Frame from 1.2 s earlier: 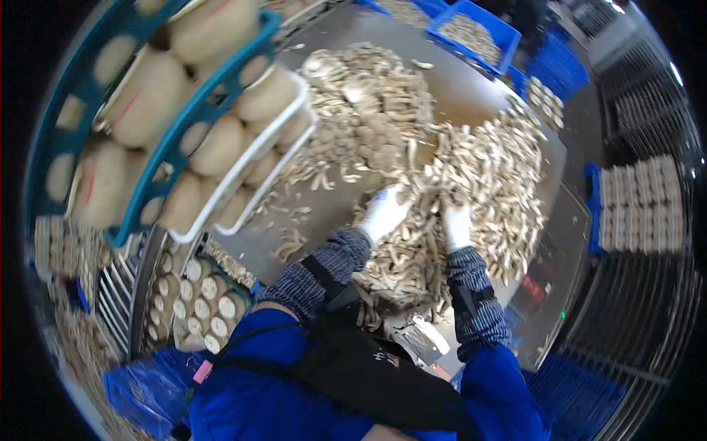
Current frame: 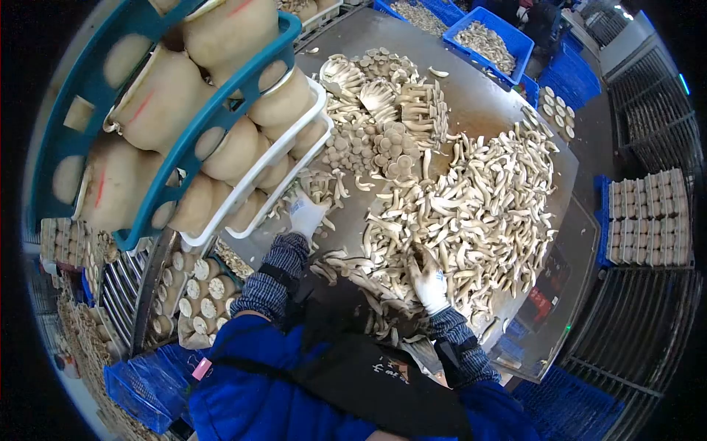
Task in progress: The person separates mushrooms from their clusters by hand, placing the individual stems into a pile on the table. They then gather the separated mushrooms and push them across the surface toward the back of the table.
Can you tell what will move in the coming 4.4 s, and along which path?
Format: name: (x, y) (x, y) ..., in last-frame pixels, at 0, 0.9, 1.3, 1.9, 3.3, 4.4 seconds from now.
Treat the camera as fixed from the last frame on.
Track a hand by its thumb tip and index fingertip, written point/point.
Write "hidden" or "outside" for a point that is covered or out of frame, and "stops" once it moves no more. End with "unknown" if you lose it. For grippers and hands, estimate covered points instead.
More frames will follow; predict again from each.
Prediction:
pile of separated mushroom stems: (458, 232) (465, 246) (474, 250) (462, 261) (441, 230) (462, 246)
left hand: (326, 202)/(301, 182) (404, 271)/(409, 241) (406, 266)/(409, 245) (386, 262)/(391, 248) (393, 237)/(397, 211) (422, 271)/(419, 266)
right hand: (413, 263)/(423, 247) (417, 265)/(415, 258) (433, 275)/(433, 264) (463, 274)/(452, 271) (445, 240)/(451, 211) (420, 290)/(434, 262)

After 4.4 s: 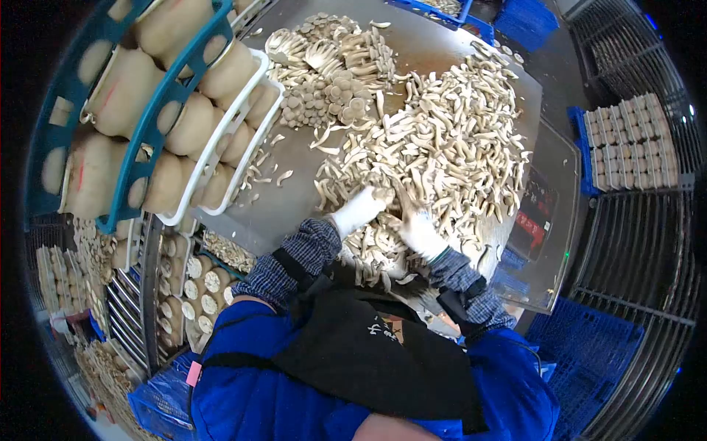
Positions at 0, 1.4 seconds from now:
pile of separated mushroom stems: (425, 165) (442, 153)
left hand: (391, 198)/(389, 196) (389, 187)/(405, 183)
right hand: (392, 216)/(400, 186) (425, 215)/(451, 196)

